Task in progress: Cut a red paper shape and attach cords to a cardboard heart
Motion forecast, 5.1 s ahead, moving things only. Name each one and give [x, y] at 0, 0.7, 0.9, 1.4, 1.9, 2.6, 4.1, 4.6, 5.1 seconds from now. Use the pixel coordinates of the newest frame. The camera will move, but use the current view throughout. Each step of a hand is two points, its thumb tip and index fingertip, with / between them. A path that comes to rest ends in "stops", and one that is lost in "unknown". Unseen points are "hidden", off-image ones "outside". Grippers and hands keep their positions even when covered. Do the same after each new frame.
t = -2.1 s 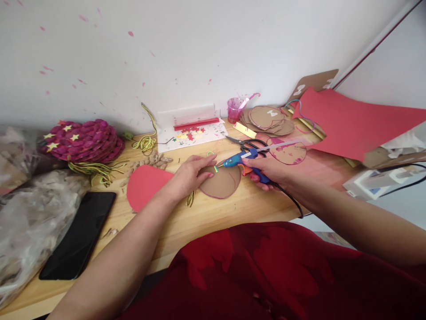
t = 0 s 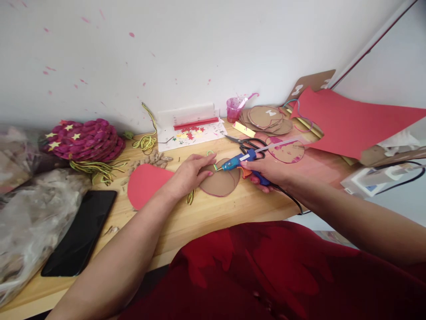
blue hot glue gun: [243, 161] [244, 161] [243, 161] [252, 148] [256, 147] [253, 156] [254, 165] [260, 163] [264, 179]
yellow cord tassel: [190, 196] [190, 196] [190, 196] [190, 196] [190, 196] [197, 180] [236, 202] [240, 204] [206, 184]
left hand: [211, 172]/[218, 153] [211, 172]/[217, 153] [211, 171]/[217, 154] [195, 154]/[197, 140] [194, 172]/[192, 174] [194, 183]/[191, 183] [227, 194]/[225, 181] [237, 203]/[233, 203] [197, 180]/[196, 180]
right hand: [239, 163]/[246, 172] [240, 161]/[248, 171] [239, 162]/[247, 171] [251, 147]/[251, 159] [253, 145]/[251, 160] [247, 154]/[245, 165] [253, 164]/[240, 173] [256, 163]/[245, 168] [259, 183]/[259, 194]

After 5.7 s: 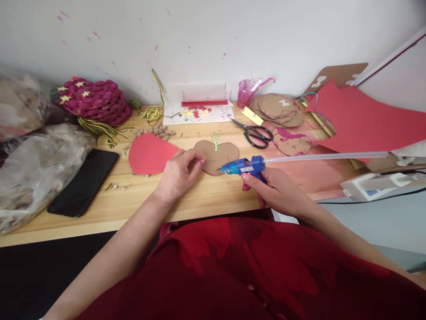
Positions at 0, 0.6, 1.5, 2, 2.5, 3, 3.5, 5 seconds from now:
blue hot glue gun: [248, 168] [246, 167] [246, 167] [245, 167] [245, 165] [244, 165] [243, 170] [235, 143]
yellow cord tassel: [206, 161] [206, 160] [206, 160] [206, 161] [206, 160] [206, 160] [205, 161] [220, 173]
left hand: [202, 162]/[202, 162] [202, 163]/[203, 163] [202, 163]/[203, 163] [202, 163]/[203, 163] [202, 163]/[203, 164] [201, 163]/[203, 164] [201, 163]/[202, 164] [214, 176]/[217, 175]
right hand: [242, 174]/[250, 189] [241, 174]/[250, 189] [242, 174]/[253, 191] [241, 174]/[254, 192] [241, 173]/[252, 189] [240, 173]/[254, 190] [241, 177]/[257, 195] [221, 163]/[225, 158]

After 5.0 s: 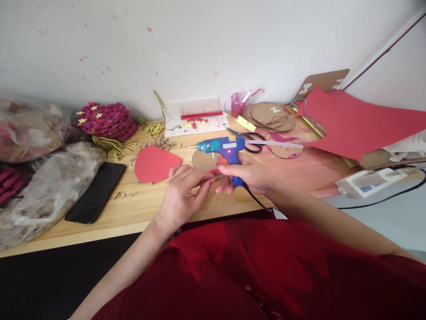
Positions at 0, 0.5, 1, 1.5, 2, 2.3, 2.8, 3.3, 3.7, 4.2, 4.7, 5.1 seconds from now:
blue hot glue gun: [226, 149] [227, 156] [220, 150] [213, 150] [213, 152] [212, 152] [211, 152] [221, 141] [241, 139] [252, 162] [255, 168] [252, 169]
yellow cord tassel: [215, 177] [217, 181] [214, 180] [212, 179] [213, 179] [212, 180] [213, 180] [212, 186] [208, 192] stops
left hand: [210, 180]/[213, 180] [209, 184]/[211, 185] [205, 192]/[211, 187] [206, 192]/[211, 189] [208, 191]/[212, 189] [209, 191]/[211, 189] [209, 192]/[211, 190] [210, 193]/[209, 187] [203, 178]/[208, 175] [209, 175]/[211, 173] [219, 180]/[218, 163] [212, 177]/[217, 164]
right hand: [215, 168]/[219, 163] [218, 179]/[224, 169] [218, 170]/[219, 162] [213, 169]/[213, 161] [213, 168]/[213, 161] [213, 169]/[215, 164] [210, 167]/[211, 159] [212, 151]/[216, 151] [225, 146]/[230, 150] [243, 167]/[248, 177] [249, 169]/[252, 182] [247, 172]/[250, 184]

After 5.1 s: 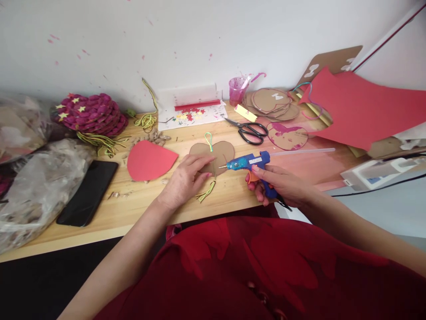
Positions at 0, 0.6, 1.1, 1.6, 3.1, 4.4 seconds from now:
blue hot glue gun: [253, 164] [249, 168] [245, 164] [247, 165] [245, 164] [240, 158]
left hand: [211, 173]/[216, 159] [217, 179]/[217, 162] [217, 180]/[217, 162] [217, 180]/[215, 149] stops
right hand: [247, 166]/[251, 179] [243, 172]/[248, 186] [241, 166]/[247, 180] [243, 168]/[249, 181] [241, 170]/[248, 180] [236, 170]/[249, 178]

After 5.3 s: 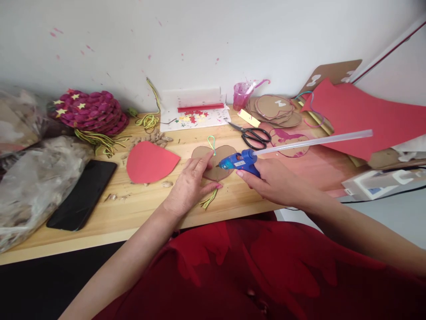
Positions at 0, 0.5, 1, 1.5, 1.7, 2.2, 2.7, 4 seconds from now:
blue hot glue gun: [242, 161] [242, 158] [250, 155] [248, 161] [247, 158] [249, 162] [250, 153] [244, 161]
right hand: [239, 172]/[246, 177] [239, 169]/[242, 172] [244, 167]/[250, 177] [244, 169]/[248, 179] [243, 164]/[246, 175] [245, 167]/[249, 179] [245, 157]/[247, 169] [241, 166]/[244, 177]

